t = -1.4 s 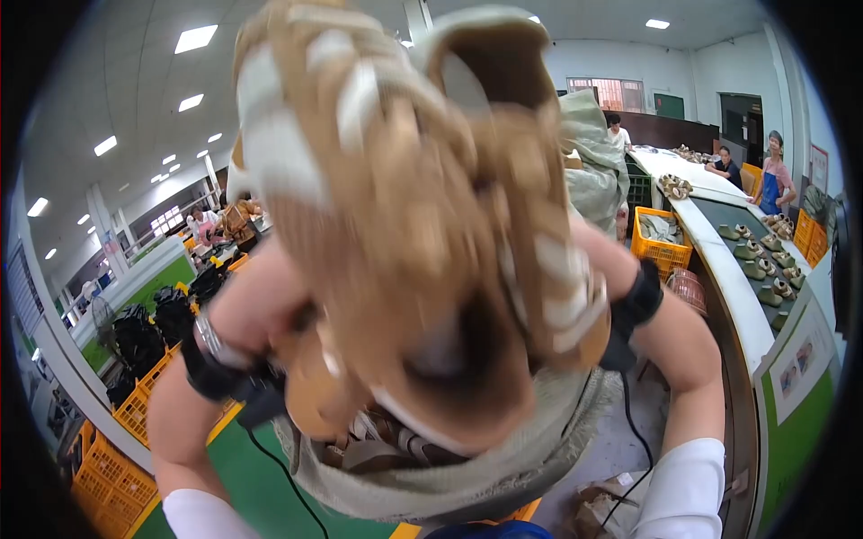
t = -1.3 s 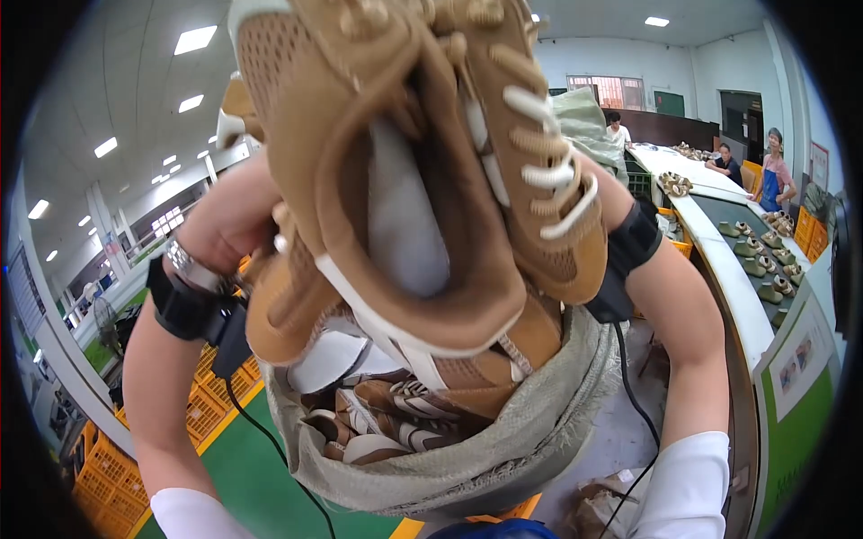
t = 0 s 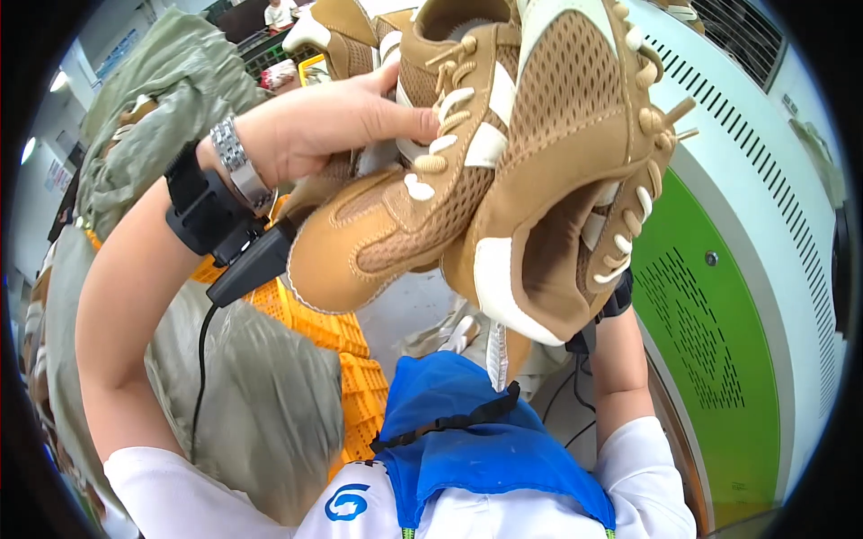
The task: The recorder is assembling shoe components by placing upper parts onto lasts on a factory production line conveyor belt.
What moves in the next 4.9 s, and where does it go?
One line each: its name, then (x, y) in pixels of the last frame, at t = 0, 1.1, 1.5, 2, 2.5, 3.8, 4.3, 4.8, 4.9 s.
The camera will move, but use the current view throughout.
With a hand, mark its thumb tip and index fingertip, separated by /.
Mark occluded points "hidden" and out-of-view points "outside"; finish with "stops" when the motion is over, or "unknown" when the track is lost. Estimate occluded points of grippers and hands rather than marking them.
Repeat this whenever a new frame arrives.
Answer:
bunch of tan shoe uppers: (492, 162) (340, 40) (327, 51) (323, 48) (325, 72) stops
left hand: (452, 131)/(433, 81) (327, 52)/(331, 41) (318, 63)/(322, 57) (309, 67)/(313, 64) (305, 95)/(305, 94) (413, 152)/(422, 157) (426, 164)/(429, 170) (412, 168)/(412, 170) (414, 173)/(413, 174)
right hand: (562, 252)/(525, 197) (363, 42)/(360, 40) (342, 49)/(350, 51) (332, 51)/(343, 51) (338, 77)/(358, 78) (357, 274)/(357, 282) (393, 262)/(394, 274) (432, 337)/(416, 345) (433, 352)/(415, 356)

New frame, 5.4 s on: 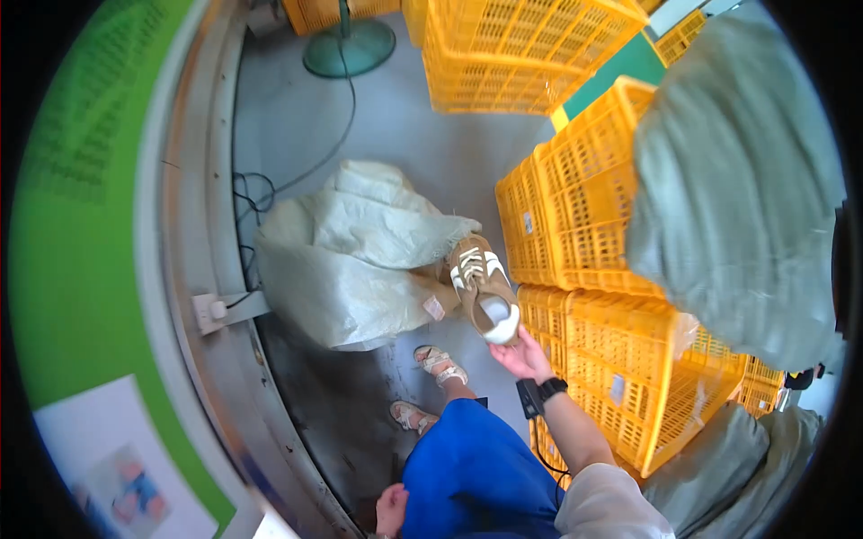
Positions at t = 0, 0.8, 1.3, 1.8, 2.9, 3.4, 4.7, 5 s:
tan shoe upper with white stripes: (483, 287) outside outside outside hidden hidden hidden hidden
left hand: (405, 493)/(402, 487) outside outside outside (481, 496)/(476, 467) unknown
right hand: (520, 325)/(502, 318) outside outside (393, 526)/(390, 518) (561, 425)/(551, 401) unknown

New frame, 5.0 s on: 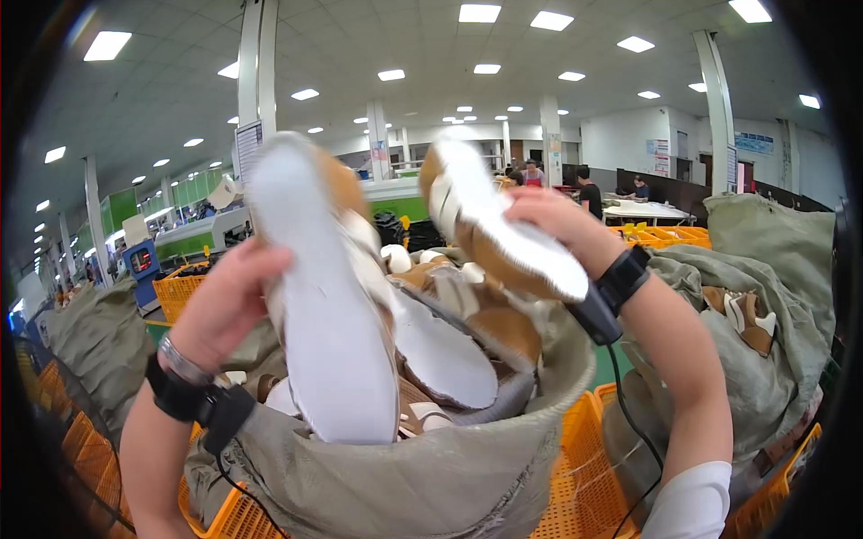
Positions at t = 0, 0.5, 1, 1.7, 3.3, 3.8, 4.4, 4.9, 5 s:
bunch of tan shoe uppers: (411, 303) (410, 340) (400, 349) (373, 374) (358, 314) (524, 287) hidden hidden hidden
left hand: (288, 251)/(306, 244) (309, 383)/(304, 377) (313, 412)/(310, 390) (341, 444)/(342, 412) (281, 335)/(299, 303) (301, 108)/(344, 101) unknown
right hand: (508, 220)/(495, 212) (496, 275)/(488, 280) (476, 333)/(472, 317) (415, 395)/(409, 343) (432, 327)/(427, 205) (645, 101)/outside unknown

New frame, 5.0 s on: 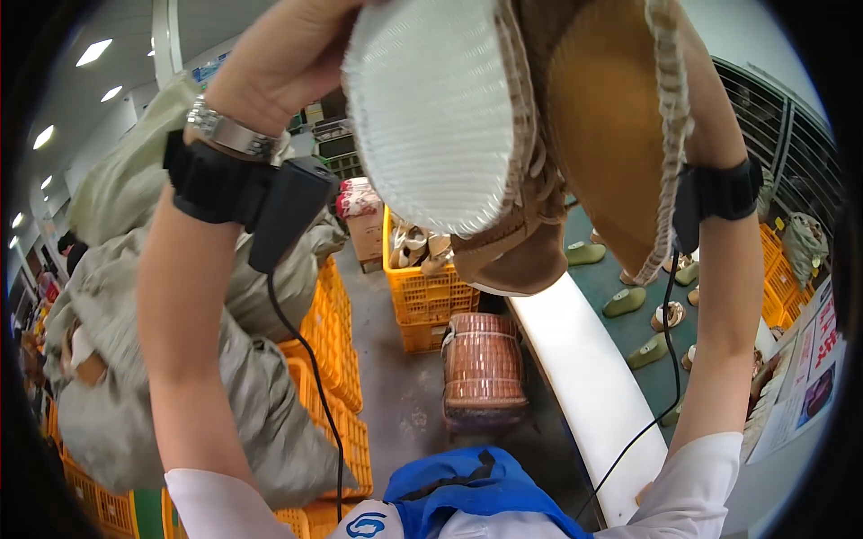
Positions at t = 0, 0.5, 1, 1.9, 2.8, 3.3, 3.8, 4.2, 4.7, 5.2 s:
bunch of tan shoe uppers: (512, 135) (422, 120) (435, 188) (429, 235) (435, 226) (427, 218) stops
tan shoe upper with white stripes: hidden hidden hidden (463, 188) (463, 188) (463, 188) (463, 188) (459, 188) (438, 149) (445, 139)
left hand: outside (398, 120)/(407, 107) (418, 193)/(424, 190) (418, 249)/(419, 254) (430, 211)/(447, 200) (410, 189)/(424, 179) (377, 191)/(383, 190) (379, 180)/(388, 180) (427, 155)/(437, 160) (434, 137)/(442, 140)
right hand: (593, 1)/outside (430, 121)/(448, 92) (443, 184)/(453, 167) (437, 228)/(443, 214) (433, 260)/(451, 271) (436, 269)/(450, 279) (471, 207)/(481, 201) (466, 203)/(480, 201) (413, 155)/(421, 153) (436, 203)/(436, 204)

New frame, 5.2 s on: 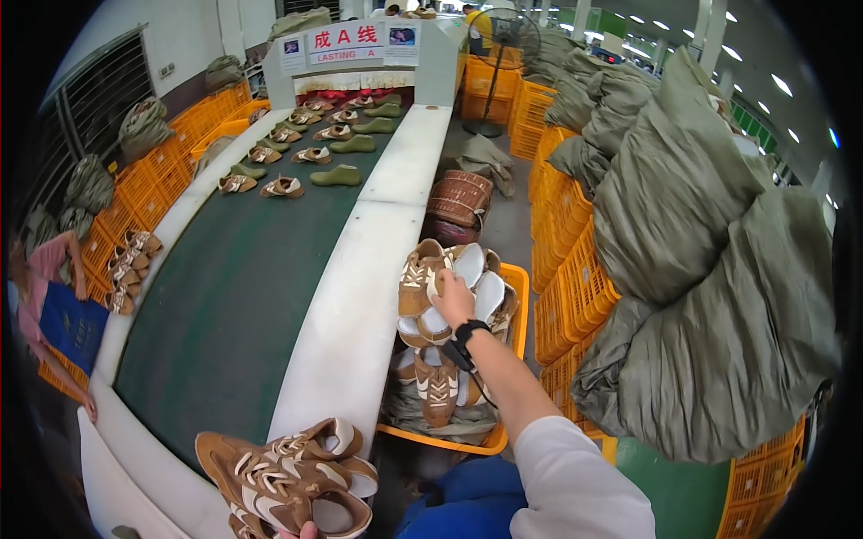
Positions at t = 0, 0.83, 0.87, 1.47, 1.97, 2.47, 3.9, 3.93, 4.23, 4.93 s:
tan shoe upper with white stripes: (280, 488) (306, 411) (302, 413) (271, 450) (251, 497) (264, 520) (279, 401) (268, 402) (238, 452) (258, 422)
tan shoe upper with white stripes: hidden (489, 305) (489, 305) (403, 361) (320, 384) (327, 395) stops
tan shoe upper with white stripes: hidden (430, 275) (430, 275) (430, 275) (430, 275) (417, 282) (352, 373) (314, 382) (270, 422) (254, 370)
tan shoe upper with white stripes: hidden hidden hidden (465, 313) (465, 313) (465, 313) (465, 313) (465, 313) (447, 319) (448, 377)
left hand: (310, 519)/(289, 501) (309, 426)/(283, 396) (309, 428)/(282, 398) (288, 471)/(251, 446) (267, 516)/(231, 499) (285, 536)/(244, 524) (278, 417)/(261, 402) (269, 417)/(251, 403) (228, 466)/(231, 443) (253, 431)/(216, 412)
right hand: (434, 297)/(443, 275) (415, 403)/(403, 378) (441, 380)/(435, 361) (440, 399)/(441, 361) (342, 416)/(323, 401) (433, 281)/(425, 268) (374, 427)/(367, 416) (386, 418)/(381, 413) (474, 320)/(461, 309) (462, 342)/(456, 332)

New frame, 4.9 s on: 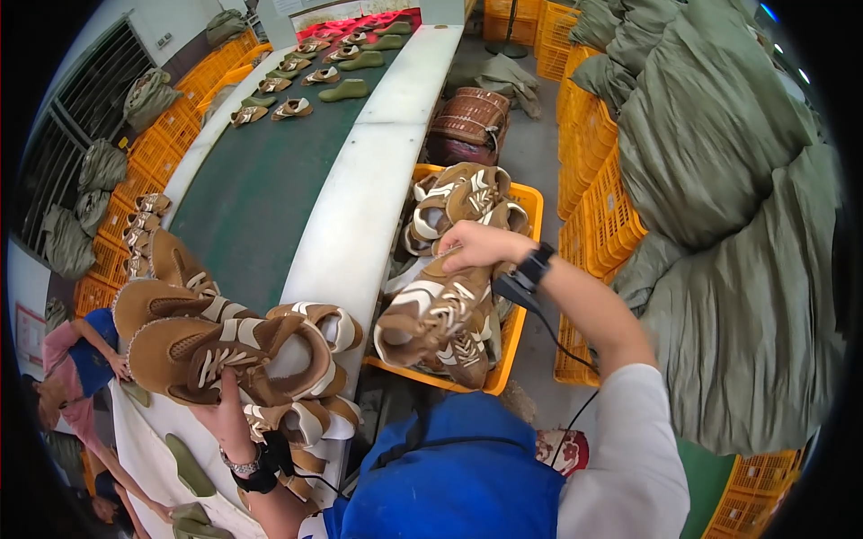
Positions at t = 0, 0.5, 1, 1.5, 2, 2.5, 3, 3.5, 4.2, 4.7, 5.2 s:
tan shoe upper with white stripes: (227, 361) (326, 358) (334, 396) hidden hidden hidden hidden hidden outside outside (170, 538)
tan shoe upper with white stripes: (431, 310) (376, 400) (377, 410) hidden hidden hidden hidden hidden hidden hidden hidden
tan shoe upper with white stripes: hidden (482, 237) (482, 237) (482, 235) (407, 267) (407, 267) (407, 267) hidden hidden hidden hidden
tan shoe upper with white stripes: (476, 193) (476, 193) (476, 193) (476, 193) (469, 200) (449, 247) (425, 299) (425, 299) hidden hidden hidden
tan shoe upper with white stripes: hidden hidden hidden (433, 201) (433, 201) (433, 201) (438, 202) (370, 204) outside outside (157, 523)
left hand: (223, 370)/(191, 355) (331, 372)/(321, 342) (341, 392)/(344, 374) unknown
right hand: (447, 271)/(442, 259) (351, 335)/(337, 326) (330, 362)/(330, 358) (501, 235)/(509, 215) (441, 238)/(453, 234) (432, 281)/(428, 263) (409, 232)/(421, 234) (393, 227)/(384, 211) outside outside (193, 528)/(155, 502)

